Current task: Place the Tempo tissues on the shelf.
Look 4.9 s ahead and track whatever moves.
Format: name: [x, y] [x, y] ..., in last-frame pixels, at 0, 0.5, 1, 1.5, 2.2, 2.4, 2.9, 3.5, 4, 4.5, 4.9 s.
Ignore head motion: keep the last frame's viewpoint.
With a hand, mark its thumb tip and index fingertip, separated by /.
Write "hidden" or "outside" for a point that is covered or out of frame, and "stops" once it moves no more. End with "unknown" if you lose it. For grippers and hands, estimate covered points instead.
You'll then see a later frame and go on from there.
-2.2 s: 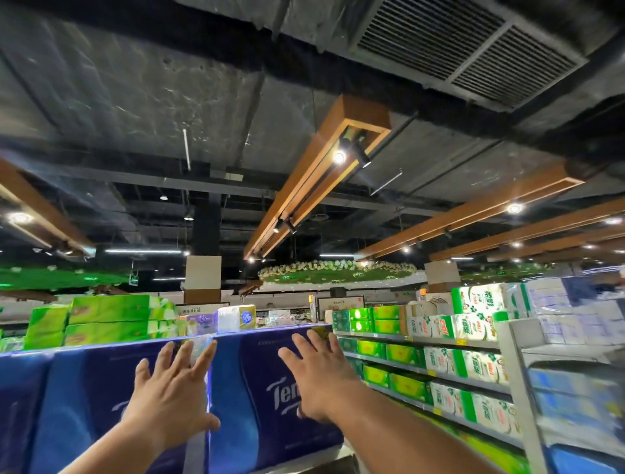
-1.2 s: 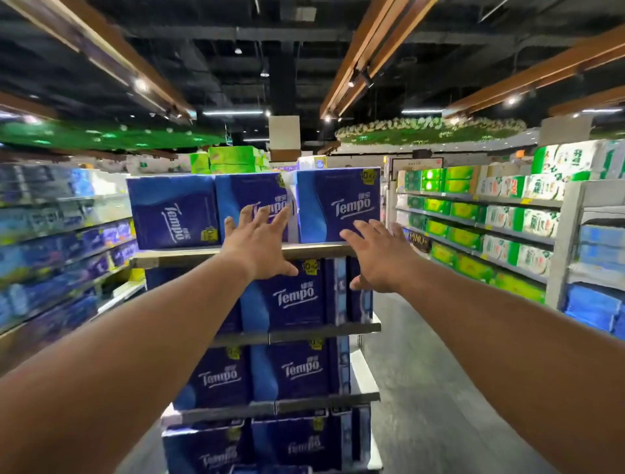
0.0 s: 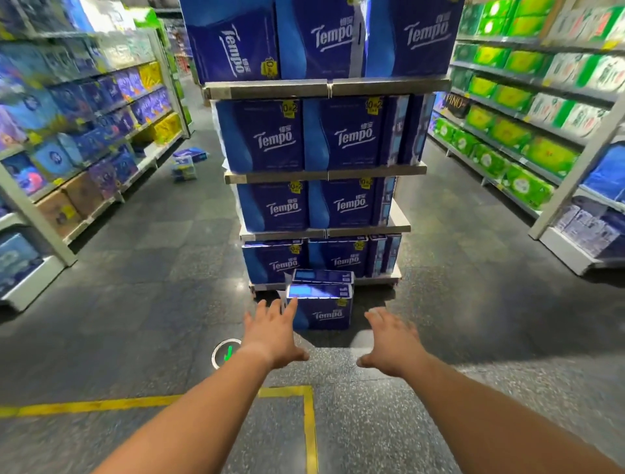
blue Tempo tissue pack: [319, 308] [319, 308] [319, 308] [319, 308] [319, 308] [320, 307] [316, 297] [320, 245] [338, 186] [320, 118] outside
left hand: [311, 352]/[293, 294] [313, 332]/[298, 283] [315, 272]/[300, 245] [307, 267]/[295, 245] [310, 304]/[302, 282] [309, 303]/[302, 283] [305, 289]/[299, 272] [298, 235]/[297, 205] [297, 136]/[305, 108] [270, 52]/[272, 1] [276, 1]/outside
right hand: [354, 358]/[368, 307] [352, 331]/[365, 289] [341, 271]/[351, 244] [327, 264]/[334, 244] [329, 302]/[335, 282] [330, 303]/[334, 282] [329, 291]/[331, 270] [341, 231]/[343, 203] [383, 131]/[380, 109] [359, 50]/[364, 5] outside

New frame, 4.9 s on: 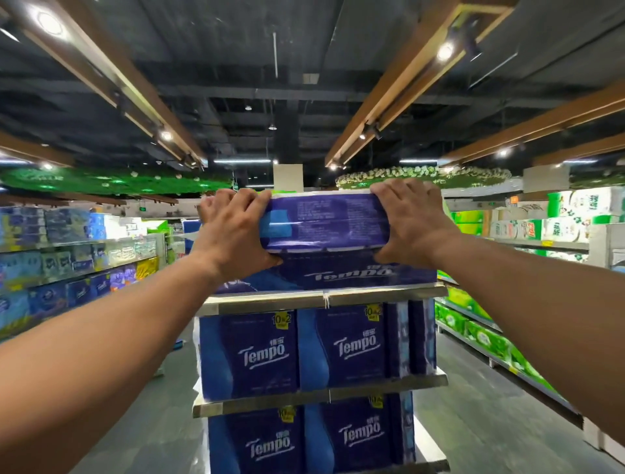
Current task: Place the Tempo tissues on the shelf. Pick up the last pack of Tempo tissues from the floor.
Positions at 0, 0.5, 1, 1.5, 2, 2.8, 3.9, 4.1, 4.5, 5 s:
blue Tempo tissue pack: [322, 244] [312, 227] [312, 251] [310, 255] [311, 259] [312, 269] stops
left hand: [283, 260]/[265, 195] [289, 239]/[274, 199] [293, 244]/[288, 212] [303, 235]/[293, 220] [302, 234]/[290, 212] [298, 287]/[283, 249] outside outside outside outside
right hand: [369, 258]/[372, 186] [334, 238]/[341, 193] [334, 240]/[330, 215] [326, 232]/[328, 212] [324, 233]/[326, 217] [328, 278]/[335, 256] outside outside outside outside

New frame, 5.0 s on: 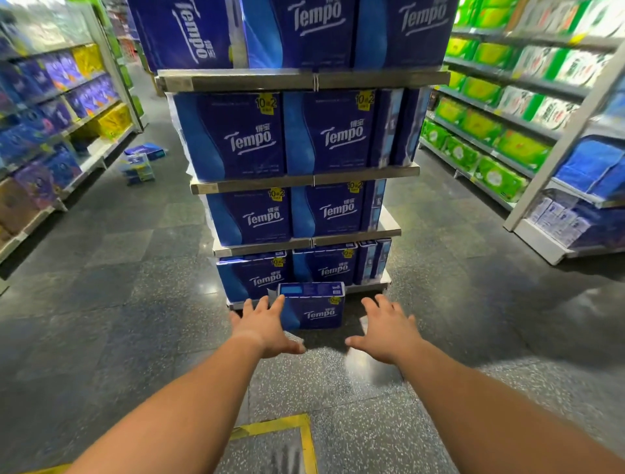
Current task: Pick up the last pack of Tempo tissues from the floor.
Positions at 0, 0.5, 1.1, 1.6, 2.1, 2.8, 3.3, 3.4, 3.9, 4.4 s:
blue Tempo tissue pack: [311, 306] [311, 306] [311, 306] [311, 302] [310, 295] [293, 211] [251, 101] [237, 69] outside outside
left hand: [306, 345]/[281, 290] [310, 295]/[289, 264] [310, 276]/[298, 256] [304, 301]/[297, 277] [298, 291]/[296, 271] [273, 204]/[269, 165] [193, 81]/outside [174, 44]/outside outside outside
right hand: [345, 337]/[364, 299] [348, 287]/[362, 264] [321, 278]/[330, 258] [319, 298]/[321, 275] [322, 290]/[320, 269] [317, 201]/[312, 163] [284, 80]/outside [276, 43]/outside outside outside

